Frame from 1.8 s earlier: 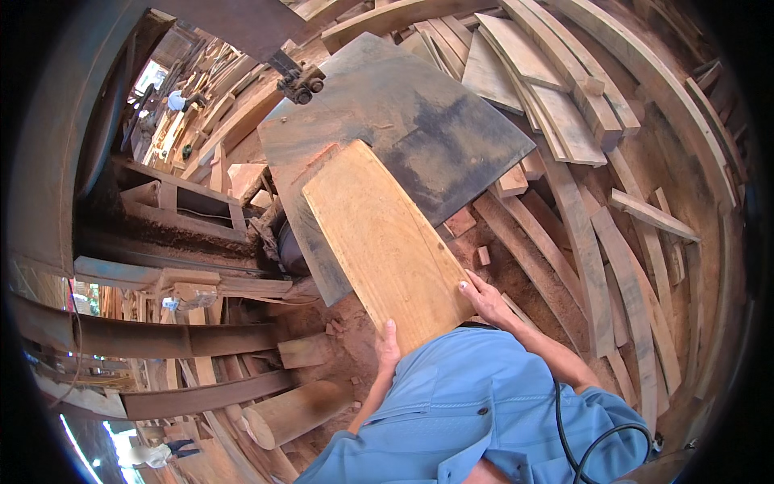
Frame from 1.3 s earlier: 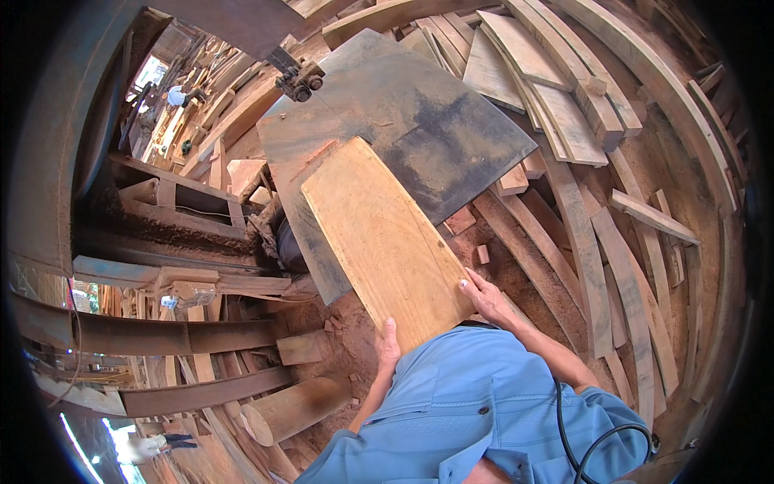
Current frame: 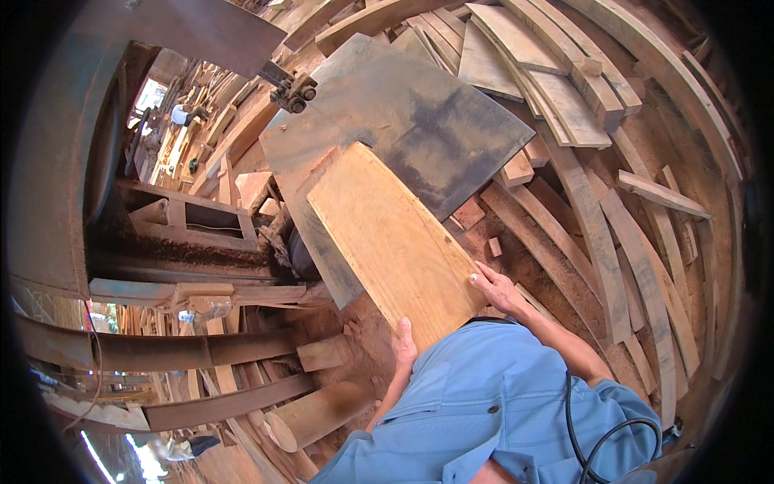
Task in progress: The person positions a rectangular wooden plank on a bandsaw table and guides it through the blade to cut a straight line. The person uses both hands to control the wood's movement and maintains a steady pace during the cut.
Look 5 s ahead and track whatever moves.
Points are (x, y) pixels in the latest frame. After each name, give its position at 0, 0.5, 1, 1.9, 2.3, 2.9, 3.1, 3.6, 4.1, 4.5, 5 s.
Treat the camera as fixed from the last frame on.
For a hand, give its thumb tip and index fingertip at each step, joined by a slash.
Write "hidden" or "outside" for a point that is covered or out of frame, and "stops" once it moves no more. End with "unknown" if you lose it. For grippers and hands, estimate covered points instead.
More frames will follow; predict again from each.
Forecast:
left hand: (404, 319)/(403, 316) (406, 318)/(405, 320) (411, 318)/(409, 321) (411, 315)/(410, 314) (411, 314)/(413, 316) (414, 313)/(412, 315) (411, 312)/(412, 311) (414, 316)/(414, 313) (407, 311)/(404, 310) (413, 312)/(410, 313) (416, 307)/(415, 310)
right hand: (472, 278)/(477, 264) (476, 276)/(479, 262) (479, 272)/(481, 258) (479, 270)/(481, 256) (480, 269)/(482, 255) (479, 267)/(482, 253) (477, 265)/(479, 253) (481, 270)/(484, 257) (475, 265)/(477, 253) (480, 264)/(482, 253) (482, 259)/(483, 247)

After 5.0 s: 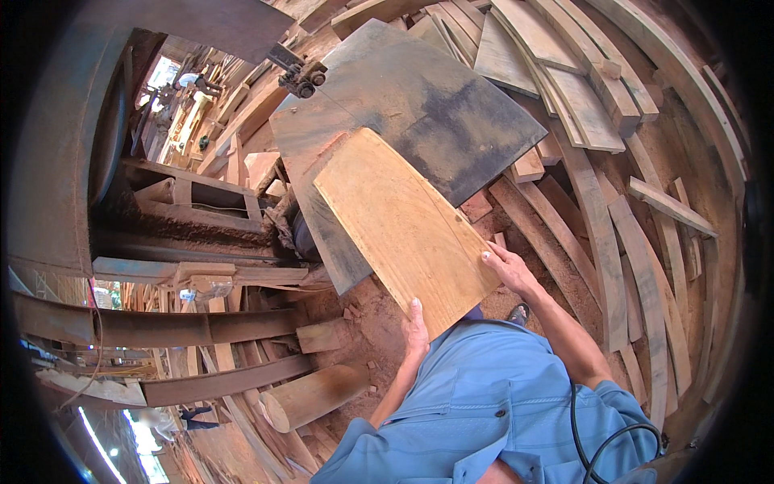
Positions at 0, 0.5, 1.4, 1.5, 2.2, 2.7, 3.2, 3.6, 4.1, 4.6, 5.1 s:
left hand: (414, 299)/(414, 301) (415, 299)/(414, 299) (416, 295)/(415, 293) (416, 297)/(415, 293) (411, 296)/(412, 293) (406, 297)/(407, 292) (402, 297)/(401, 292) (400, 297)/(397, 292) (397, 297)/(396, 292) stops
right hand: (484, 256)/(486, 243) (484, 256)/(485, 243) (485, 250)/(481, 241) (484, 250)/(480, 240) (480, 252)/(478, 241) (477, 255)/(474, 241) (471, 259)/(473, 246) (470, 260)/(474, 249) (467, 260)/(469, 250) stops

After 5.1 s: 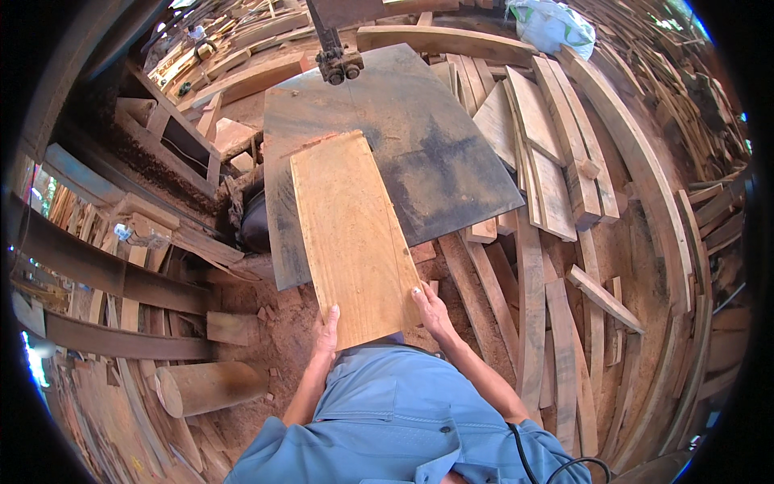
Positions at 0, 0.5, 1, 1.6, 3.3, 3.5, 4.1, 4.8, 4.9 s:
right hand: (413, 290)/(416, 282) (413, 289)/(415, 281) (413, 285)/(415, 276) (407, 316)/(411, 311) (391, 312)/(399, 305) (391, 308)/(400, 301) stops

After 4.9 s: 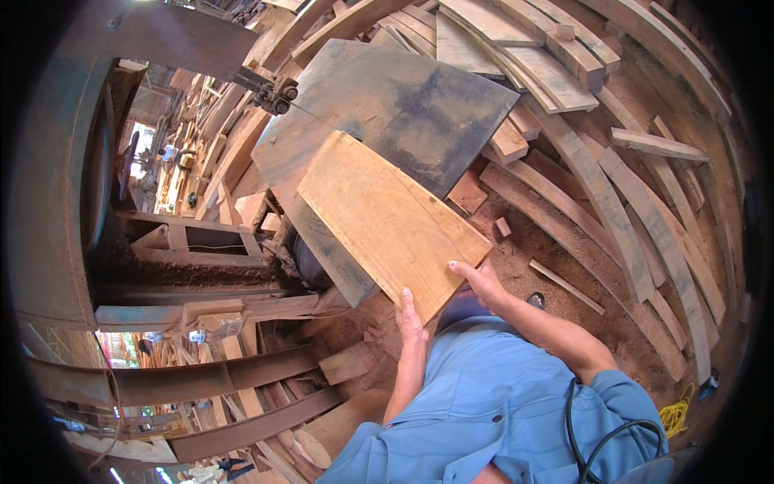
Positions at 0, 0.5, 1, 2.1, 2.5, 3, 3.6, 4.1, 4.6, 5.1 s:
left hand: (404, 289)/(404, 284) (404, 288)/(404, 283) (403, 286)/(402, 281) (403, 282)/(403, 280) (403, 281)/(402, 278) (407, 278)/(405, 276) stops
right hand: (451, 265)/(465, 252) (452, 264)/(463, 251) (452, 259)/(464, 248) (452, 255)/(464, 245) (450, 254)/(461, 244) (452, 250)/(461, 242) (461, 248)/(462, 246) stops

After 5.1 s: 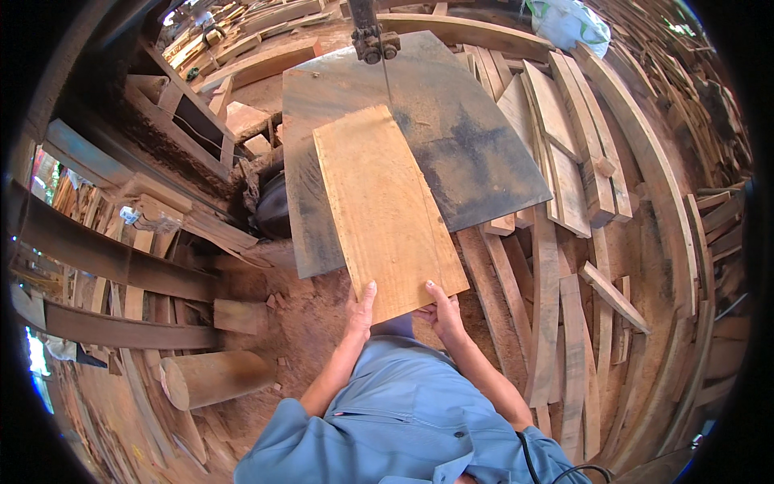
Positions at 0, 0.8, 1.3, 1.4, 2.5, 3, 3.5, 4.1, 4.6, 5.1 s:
right hand: (430, 284)/(430, 280) (437, 289)/(446, 281) (440, 296)/(463, 275) (440, 296)/(462, 275) (452, 304)/(454, 239) (455, 302)/(455, 236) stops

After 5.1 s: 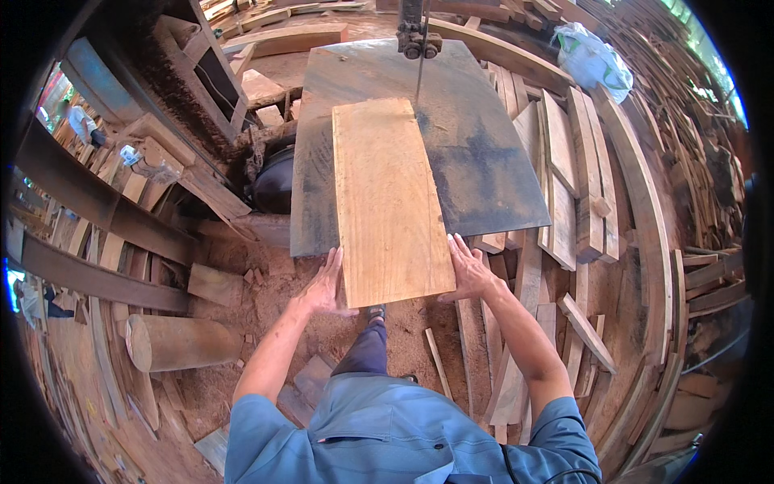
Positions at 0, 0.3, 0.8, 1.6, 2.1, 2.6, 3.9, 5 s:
left hand: (353, 317)/(339, 247) (351, 317)/(337, 247) (351, 315)/(334, 244) (347, 310)/(332, 245) (349, 308)/(333, 242) (347, 306)/(332, 239) (378, 300)/(342, 260) (366, 286)/(355, 274)
right hand: (445, 303)/(450, 237) (445, 302)/(449, 236) (442, 300)/(449, 235) (441, 297)/(443, 235) (443, 296)/(446, 237) (442, 295)/(445, 235) (351, 309)/(374, 271) (352, 301)/(379, 261)

